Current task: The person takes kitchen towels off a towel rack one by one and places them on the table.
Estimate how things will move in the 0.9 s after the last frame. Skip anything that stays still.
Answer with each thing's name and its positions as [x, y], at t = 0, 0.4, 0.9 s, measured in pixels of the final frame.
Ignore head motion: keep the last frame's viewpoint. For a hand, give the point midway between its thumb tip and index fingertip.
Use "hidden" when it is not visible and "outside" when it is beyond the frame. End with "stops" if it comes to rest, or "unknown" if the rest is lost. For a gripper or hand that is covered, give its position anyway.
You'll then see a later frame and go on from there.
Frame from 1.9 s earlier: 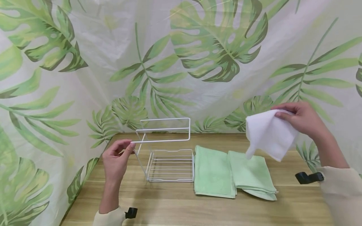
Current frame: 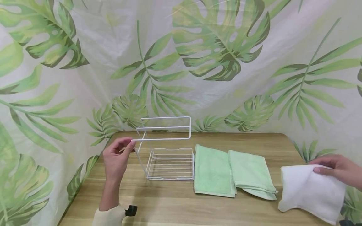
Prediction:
white kitchen towel: [312, 191] [297, 186] [289, 177]
right hand: [301, 167] [287, 160] [278, 155]

